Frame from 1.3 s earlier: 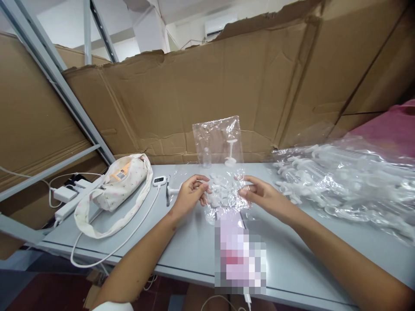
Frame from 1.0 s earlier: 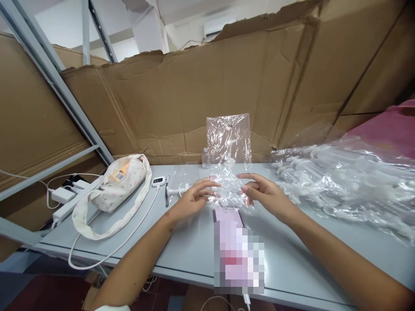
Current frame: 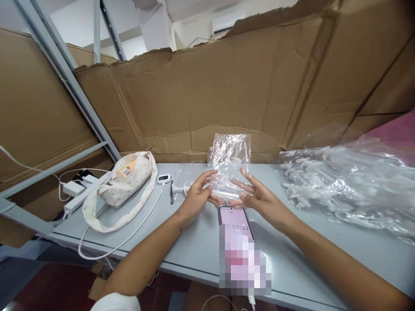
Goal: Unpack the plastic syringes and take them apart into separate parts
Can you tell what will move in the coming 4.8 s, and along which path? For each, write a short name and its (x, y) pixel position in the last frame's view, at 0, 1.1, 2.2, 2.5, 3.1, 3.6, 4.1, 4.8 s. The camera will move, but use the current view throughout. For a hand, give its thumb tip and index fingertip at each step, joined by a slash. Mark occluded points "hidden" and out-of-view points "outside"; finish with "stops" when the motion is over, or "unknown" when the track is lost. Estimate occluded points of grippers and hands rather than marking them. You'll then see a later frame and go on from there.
clear plastic bag: (230, 166) (176, 144) (191, 183) (191, 185) (190, 182) stops
clear syringe barrel: hidden (197, 188) (266, 152) (270, 154) (247, 179) (249, 183) (246, 185) (248, 181)
white syringe plunger with collar: (181, 189) (180, 192) (242, 145) (249, 146) (281, 166) (281, 170) (277, 174) (283, 173)
white syringe nozzle tip: hidden hidden hidden hidden (231, 191) (227, 197) (225, 194) (224, 187)
left hand: (216, 186)/(217, 170) (165, 170)/(163, 154) (179, 199)/(185, 191) (181, 190)/(186, 183) (245, 197)/(234, 193) (240, 194)/(234, 198) (223, 180)/(228, 193) (229, 186)/(225, 193)
right hand: (239, 191)/(241, 168) (200, 197)/(196, 184) (253, 158)/(252, 148) (256, 162)/(256, 149) (259, 174)/(261, 167) (262, 180)/(262, 169) (256, 182)/(258, 173) (259, 177)/(262, 172)

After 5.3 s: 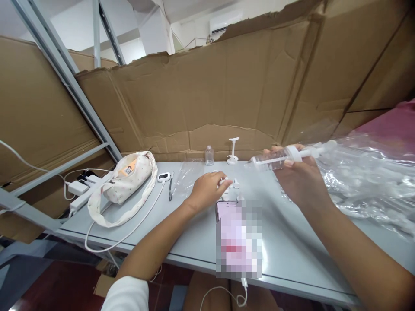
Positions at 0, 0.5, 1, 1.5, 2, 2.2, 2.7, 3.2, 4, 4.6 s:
clear syringe barrel: (271, 160) (270, 162) (267, 164) (264, 165) (240, 177) (233, 182) (228, 184) (211, 161) (220, 148) (218, 153)
white syringe plunger with collar: (307, 153) (299, 153) (296, 154) (288, 154) (265, 169) (260, 172) (262, 172) (258, 149) (247, 151) (243, 150)
left hand: (232, 179)/(225, 187) (233, 198)/(234, 193) (234, 177)/(237, 181) (233, 186)/(236, 188) (248, 189)/(240, 170) (241, 189)/(233, 183) (237, 184)/(234, 187) (214, 171)/(212, 158) (222, 150)/(226, 150) (218, 168)/(219, 169)
right hand: (281, 161)/(293, 153) (278, 161)/(287, 154) (275, 164)/(283, 155) (270, 163)/(277, 155) (253, 173)/(250, 163) (260, 166)/(250, 175) (261, 167)/(249, 171) (254, 143)/(250, 149) (243, 143)/(242, 150) (241, 154)/(243, 153)

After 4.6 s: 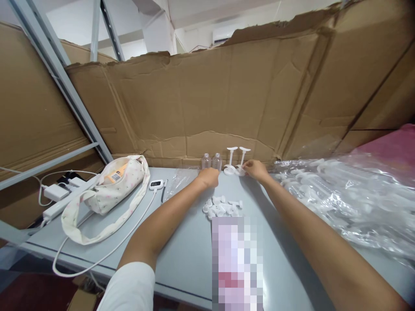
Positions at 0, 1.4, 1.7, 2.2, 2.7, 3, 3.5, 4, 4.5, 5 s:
clear plastic bag: hidden (298, 175) (295, 210) (267, 205) (247, 196) (234, 191) (236, 164) (254, 166) (273, 162) (274, 155)
clear syringe barrel: hidden (318, 196) (314, 222) hidden hidden hidden (216, 167) (204, 170) (193, 189) (196, 193)
white syringe plunger with collar: hidden (280, 180) (268, 209) (227, 197) (214, 194) (209, 195) (193, 183) (182, 179) (173, 190) (175, 194)
white syringe nozzle tip: hidden hidden hidden hidden hidden hidden hidden (226, 163) (218, 185) (215, 193)
bunch of small white nozzles: hidden hidden hidden hidden hidden hidden (253, 166) (274, 171) (289, 168) (295, 166)
left hand: (216, 180)/(217, 180) (249, 184)/(255, 172) (227, 185)/(232, 183) (235, 202)/(236, 201) (228, 197)/(231, 187) (220, 206)/(220, 189) (205, 181)/(203, 183) (187, 179)/(185, 182) (179, 190)/(176, 194) (178, 195)/(177, 199)
right hand: (240, 165)/(242, 164) (345, 170)/(349, 173) (299, 208)/(311, 207) (272, 198)/(282, 200) (263, 175)/(267, 182) (246, 177)/(250, 183) (264, 171)/(270, 148) (296, 168)/(289, 168) (311, 160)/(301, 160) (300, 149)/(291, 152)

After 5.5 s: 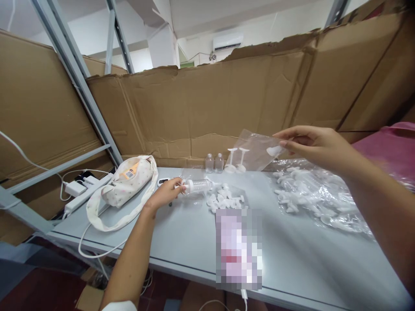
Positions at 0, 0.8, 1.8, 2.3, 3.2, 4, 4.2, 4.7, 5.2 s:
clear plastic bag: (257, 151) (265, 143) (278, 195) (283, 216) (277, 232) stops
clear syringe barrel: (201, 185) (201, 185) (200, 172) (208, 174) (252, 168) (258, 174) (253, 177) (250, 182) (251, 180)
white syringe plunger with collar: (184, 186) (183, 186) (183, 178) (192, 180) (287, 149) (294, 161) (281, 168) (279, 173) (278, 168)
white syringe nozzle tip: (218, 185) (218, 185) (217, 165) (226, 166) (232, 177) (235, 181) (233, 186) (228, 193) (230, 189)
left hand: (187, 186)/(184, 191) (187, 187)/(185, 191) (187, 177)/(186, 181) (197, 180)/(194, 181) (237, 183)/(234, 182) (241, 187)/(236, 184) (235, 189)/(234, 189) (231, 182)/(232, 200) (235, 185)/(231, 198)
right hand: (278, 144)/(274, 140) (297, 130)/(296, 127) unknown

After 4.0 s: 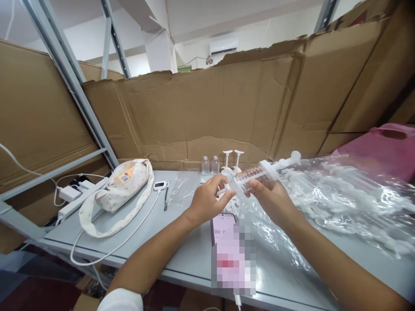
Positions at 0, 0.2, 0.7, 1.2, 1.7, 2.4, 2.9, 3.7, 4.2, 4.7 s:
clear syringe barrel: (250, 177) (246, 180) (242, 185) (243, 183) (244, 182) (274, 169) (278, 167) (276, 167) (265, 172) (247, 177)
white syringe plunger with collar: (283, 164) (272, 171) (268, 176) (269, 171) (272, 171) (313, 164) (317, 165) (313, 164) (298, 165) (281, 170)
white syringe nozzle tip: (228, 184) (226, 189) (221, 197) (223, 192) (219, 194) (206, 182) hidden hidden hidden hidden
left hand: (233, 191)/(228, 187) (228, 192)/(227, 192) (224, 186)/(225, 203) (227, 188)/(224, 202) (231, 194)/(224, 197) (212, 186)/(208, 183) (222, 182)/(211, 189) (224, 183)/(219, 188) (236, 179)/(235, 170) (248, 187)/(241, 171)
right hand: (247, 180)/(246, 183) (242, 182)/(242, 184) (239, 192)/(233, 186) (243, 187)/(239, 195) (243, 186)/(240, 193) (276, 169)/(280, 180) (278, 169)/(281, 176) (275, 169)/(280, 176) (268, 172)/(266, 175) (279, 171)/(258, 166)

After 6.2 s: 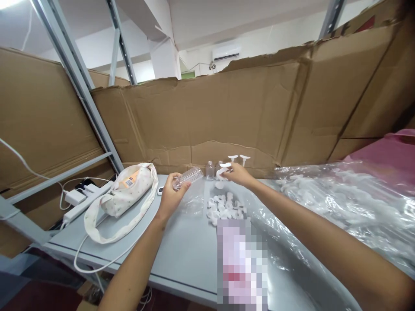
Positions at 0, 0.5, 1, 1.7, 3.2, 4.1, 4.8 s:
white syringe plunger with collar: (244, 162) (244, 162) (244, 162) (244, 162) (254, 169) (260, 173) (260, 173)
clear plastic bag: (279, 235) (279, 235) (279, 235) (279, 235) (279, 235) (290, 246) (306, 244)
clear syringe barrel: (188, 178) (187, 179) (188, 180) (187, 182) (209, 173) (212, 180) (212, 180)
white syringe plunger with collar: (224, 170) (213, 173) (212, 173) (211, 174) (232, 168) stops
left hand: (189, 182)/(182, 178) (188, 186)/(181, 179) (190, 189)/(182, 180) (190, 190)/(183, 180) (213, 182)/(209, 166) outside/(300, 283) outside/(301, 253)
right hand: (222, 175)/(223, 173) (211, 178)/(215, 175) (211, 185)/(212, 179) (214, 183)/(215, 182) (252, 181)/(260, 180) (324, 253)/(294, 232) (364, 243)/(350, 239)

